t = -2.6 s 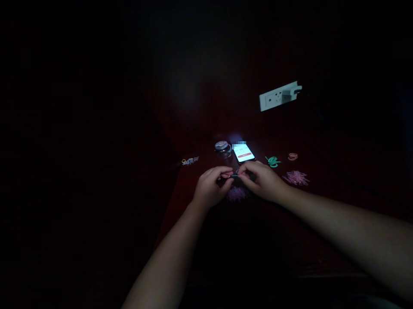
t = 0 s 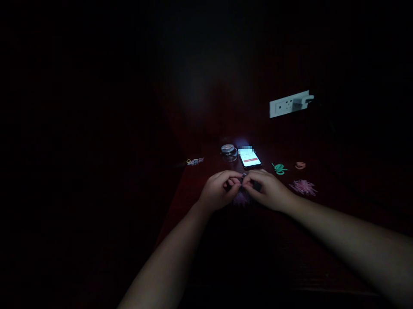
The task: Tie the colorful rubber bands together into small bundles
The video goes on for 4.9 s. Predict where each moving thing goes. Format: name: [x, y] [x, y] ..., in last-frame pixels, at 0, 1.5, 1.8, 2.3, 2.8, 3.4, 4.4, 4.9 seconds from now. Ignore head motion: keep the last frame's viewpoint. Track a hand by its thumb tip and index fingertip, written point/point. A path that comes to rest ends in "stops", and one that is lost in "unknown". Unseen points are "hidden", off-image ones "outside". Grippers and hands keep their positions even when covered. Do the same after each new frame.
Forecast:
small blue rubber band: [243, 182] [242, 183] [242, 182] [243, 184] [242, 183] [243, 183] [274, 182] [272, 186]
left hand: [239, 185]/[242, 177] [239, 183]/[240, 177] [239, 183]/[241, 177] [241, 186]/[242, 178] [241, 185]/[241, 180] [240, 185]/[241, 183] [235, 186]/[236, 185] [236, 186]/[236, 184]
right hand: [245, 186]/[245, 188] [245, 186]/[245, 184] [245, 184]/[245, 185] [246, 185]/[246, 186] [247, 184]/[246, 186] [247, 184]/[247, 185] [279, 184]/[279, 185] [277, 188]/[278, 189]

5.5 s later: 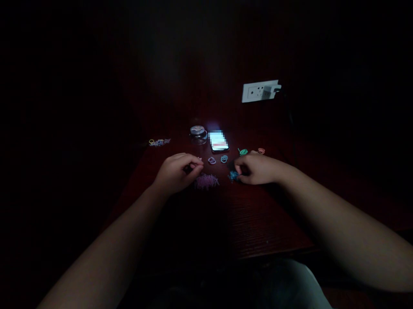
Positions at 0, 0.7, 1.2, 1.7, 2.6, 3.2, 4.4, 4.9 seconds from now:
left hand: [201, 167]/[202, 166] [201, 166]/[200, 165] [168, 158]/[169, 157] [176, 150]/[172, 146] [166, 153]/[170, 151] [162, 161]/[163, 152] [154, 158]/[155, 151] [163, 160]/[165, 156]
right hand: [240, 177]/[242, 176] [240, 173]/[235, 174] [230, 167]/[227, 170] [230, 161]/[229, 165] [233, 157]/[233, 160] [232, 157]/[234, 160] [235, 157]/[235, 160] [231, 159]/[233, 162]

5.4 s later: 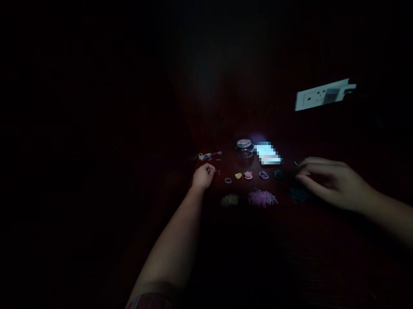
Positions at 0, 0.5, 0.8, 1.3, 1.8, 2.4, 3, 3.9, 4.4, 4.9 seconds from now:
small yellowish rubber band: [215, 171] [214, 168] [214, 167] [213, 168] [213, 170] [256, 169] [282, 181] [281, 184] stops
left hand: [213, 171]/[214, 171] [212, 168]/[213, 168] [211, 168]/[213, 166] [211, 168]/[212, 168] [210, 168]/[210, 168] [250, 168]/[251, 168] [277, 186]/[283, 186] [274, 186]/[274, 185] stops
right hand: [298, 180]/[301, 183] [298, 180]/[300, 185] [297, 181]/[300, 185] [296, 180]/[297, 185] [296, 180]/[298, 186] [289, 184]/[286, 184] [287, 183]/[284, 184] [290, 184]/[290, 188] [285, 191]/[279, 180] [291, 183]/[290, 186]

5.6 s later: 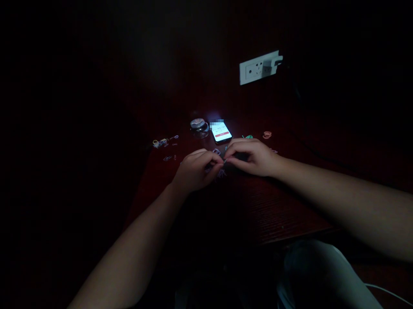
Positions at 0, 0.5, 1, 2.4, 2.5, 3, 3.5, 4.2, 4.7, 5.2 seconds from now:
small yellowish rubber band: [224, 162] [223, 160] [225, 161] [222, 168] [222, 172] [175, 184] [176, 182] [179, 182] [179, 182] hidden
left hand: [222, 164]/[220, 164] [218, 163]/[218, 163] [223, 166]/[222, 163] [217, 174]/[218, 173] [217, 177]/[218, 176] [172, 186]/[174, 187] [174, 185]/[175, 185] [175, 184]/[175, 185] [173, 183]/[174, 184] [165, 167]/[163, 162]
right hand: [228, 159]/[227, 162] [229, 159]/[227, 162] [228, 160]/[228, 163] [228, 166]/[227, 169] [226, 169]/[226, 172] [227, 168]/[226, 170] [228, 160]/[230, 162] [231, 157]/[233, 161] stops

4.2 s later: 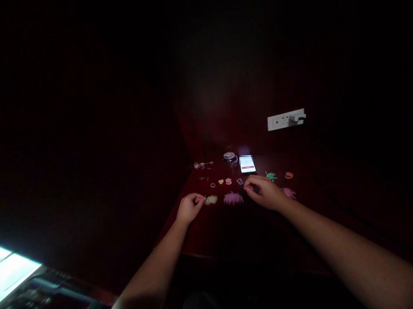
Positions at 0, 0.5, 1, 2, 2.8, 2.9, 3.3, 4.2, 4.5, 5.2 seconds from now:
small purple rubber band: hidden hidden [201, 178] [210, 171] [238, 186] [238, 185] [238, 186] [239, 189] [240, 188] [234, 192]
left hand: [204, 199]/[204, 200] [203, 198]/[203, 199] [199, 185]/[199, 180] [207, 172]/[208, 172] [237, 187]/[237, 188] [236, 187]/[237, 188] [235, 186]/[235, 188] [237, 191]/[236, 191] [236, 190]/[236, 191] [232, 191]/[233, 191]
right hand: [246, 188]/[247, 191] [246, 188]/[247, 191] [247, 187]/[248, 190] [246, 187]/[244, 185] [240, 188]/[238, 187] [241, 188]/[239, 188] [242, 187]/[241, 189] [243, 190]/[242, 191] [244, 189]/[243, 192] [248, 188]/[247, 190]

